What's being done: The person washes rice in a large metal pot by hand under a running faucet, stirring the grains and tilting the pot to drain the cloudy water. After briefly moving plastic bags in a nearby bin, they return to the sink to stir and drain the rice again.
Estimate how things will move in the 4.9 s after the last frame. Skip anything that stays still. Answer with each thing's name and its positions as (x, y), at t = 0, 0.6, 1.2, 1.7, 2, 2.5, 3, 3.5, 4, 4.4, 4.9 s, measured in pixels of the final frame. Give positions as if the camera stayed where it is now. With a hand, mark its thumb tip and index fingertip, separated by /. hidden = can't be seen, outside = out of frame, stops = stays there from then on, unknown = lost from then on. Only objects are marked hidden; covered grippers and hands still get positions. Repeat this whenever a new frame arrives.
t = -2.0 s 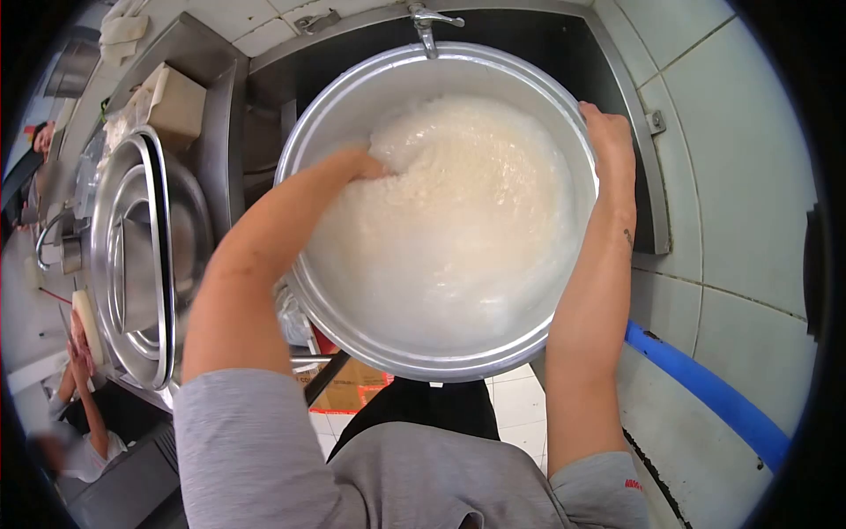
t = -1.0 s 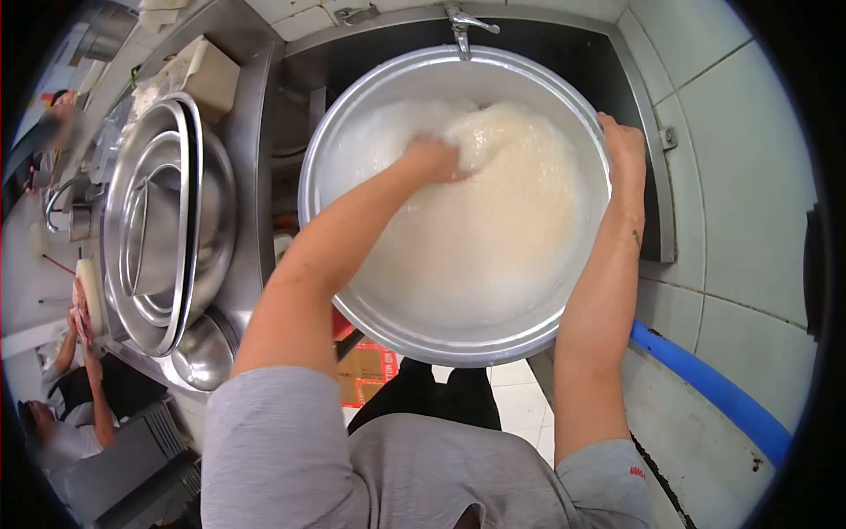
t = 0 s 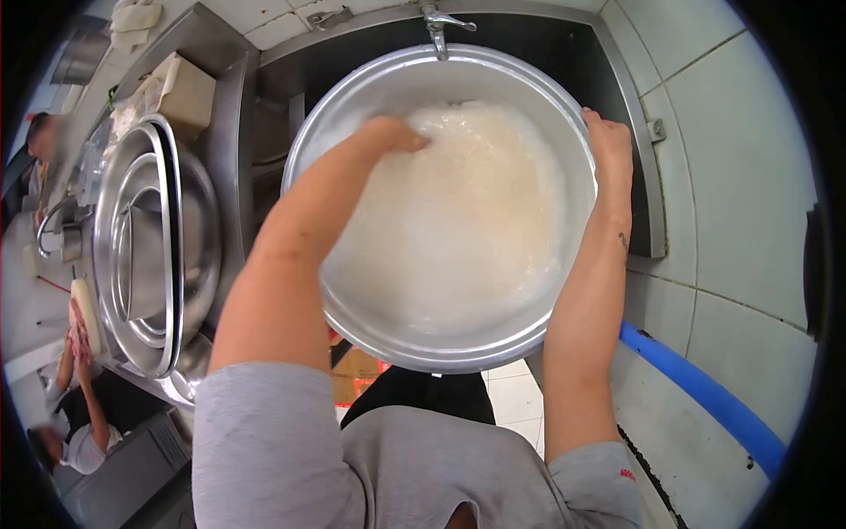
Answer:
white rice: (456, 212) (446, 223) (456, 204) (466, 220) (476, 210) (444, 201) (466, 231) (444, 216) (467, 223) (460, 194) (458, 218)
left hand: (426, 147)/(407, 144) (525, 280)/(520, 272) (387, 169)/(382, 160) (514, 274)/(510, 271) (491, 158)/(482, 152) (472, 282)/(445, 274) (482, 159)/(479, 143) (434, 237)/(414, 230) (509, 188)/(501, 175) (393, 171)/(380, 158) (534, 254)/(524, 248)

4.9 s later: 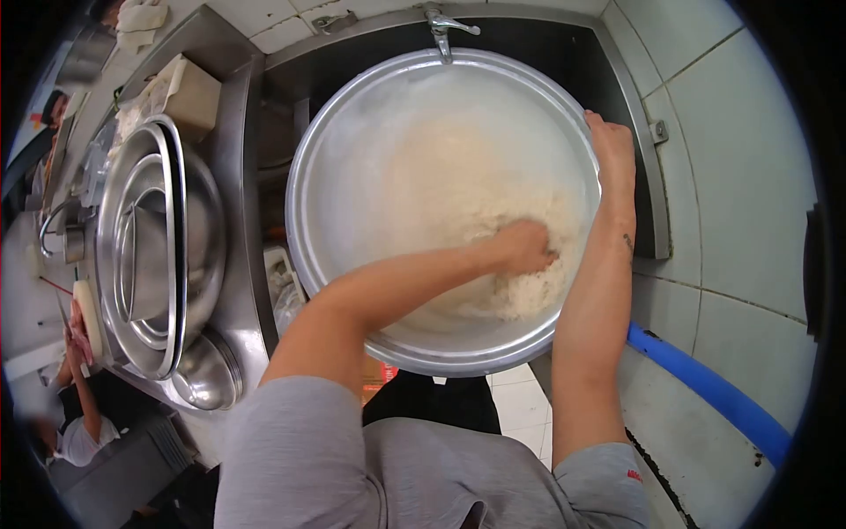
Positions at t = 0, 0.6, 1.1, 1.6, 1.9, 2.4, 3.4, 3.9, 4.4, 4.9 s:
large metal pot: (444, 212) (443, 212) (443, 210) (444, 211) (444, 210) (443, 211) (442, 211) (445, 210) (447, 214) (442, 238)
white rice: (463, 222) (459, 204) (473, 230) (458, 196) (455, 228) (476, 210) (470, 214) (455, 207) (453, 227) (449, 264)
chrome faucet handle: (457, 25) (457, 25) (457, 25) (457, 25) (457, 25) (457, 25) (457, 25) (443, 23) (438, 28) (438, 28)
left hand: (539, 258)/(529, 252) (450, 236)/(425, 234) (521, 197)/(516, 185) (402, 196)/(392, 182) (491, 279)/(482, 267) (491, 165)/(475, 159) (431, 134)/(430, 122) (463, 61)/(461, 37) (389, 72)/(383, 58) (361, 102)/(336, 112)
right hand: (589, 114)/(592, 129) (589, 115)/(590, 130) (590, 115)/(592, 131) (590, 114)/(590, 134) (587, 116)/(595, 129) (588, 115)/(591, 130) (590, 114)/(591, 135) (589, 115)/(594, 130) (589, 117)/(591, 134) (575, 188)/(609, 164)

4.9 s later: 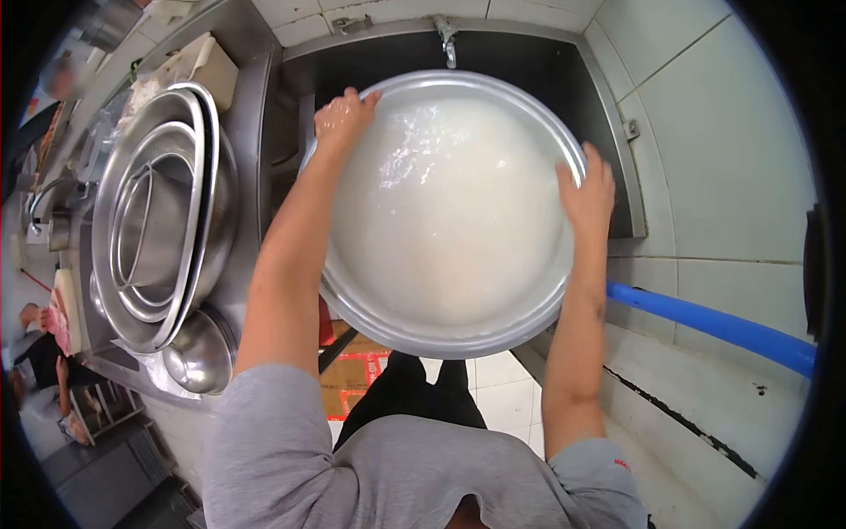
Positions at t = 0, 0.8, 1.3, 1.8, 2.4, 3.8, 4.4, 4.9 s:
large metal pot: (446, 214) (455, 219) (454, 212) (452, 207) (453, 206) (461, 291) (457, 298) (453, 292)
white rice: (452, 238) (449, 253) (443, 246) (443, 230) (442, 214) (453, 314) (454, 313) (451, 303)
left hand: (377, 94)/(350, 102) (348, 136)/(334, 138) (350, 136)/(342, 127) (352, 137)/(343, 128) (354, 136)/(341, 130) (334, 203)/(318, 197) (326, 220)/(321, 219) (331, 224)/(321, 218)
right hand: (562, 169)/(589, 150) (570, 258)/(569, 243) (570, 237)/(569, 227) (569, 220)/(569, 216) (569, 202)/(568, 205) (624, 333)/(624, 305) (638, 315)/(636, 298) (647, 299)/(646, 293)

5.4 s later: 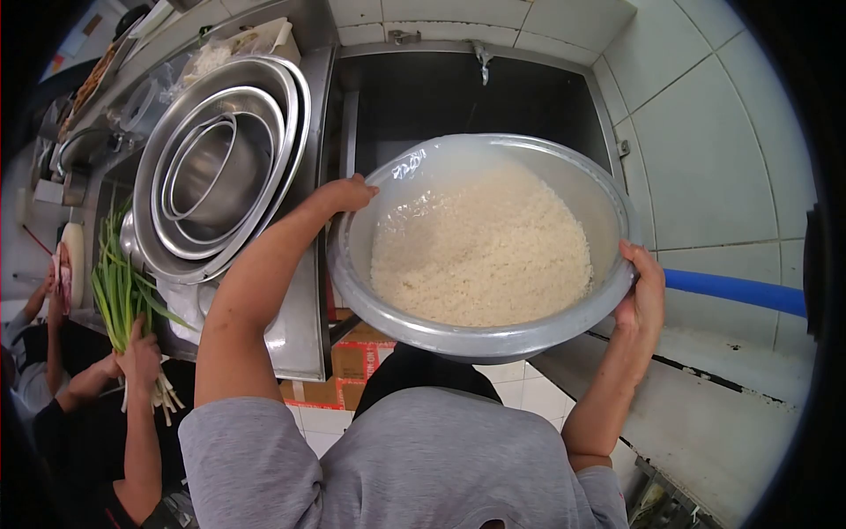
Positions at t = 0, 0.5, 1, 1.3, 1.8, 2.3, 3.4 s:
large metal pot: (482, 247) (482, 246) (481, 245) (483, 244) (482, 242) (484, 231) (483, 217)
white rice: (481, 251) (482, 244) (482, 240) (484, 235) (483, 229) (480, 214) (473, 196)
left hand: (374, 188)/(358, 185) (373, 194)/(366, 186) (378, 187)/(357, 183) (379, 186)/(358, 181) (382, 181)/(359, 179) (385, 167)/(366, 163) (384, 162)/(372, 159)
right hand: (629, 242)/(627, 243) (630, 233)/(623, 229) (631, 232)/(623, 225) (632, 228)/(624, 223) (631, 222)/(622, 218) (620, 218)/(615, 215) (607, 197)/(605, 195)

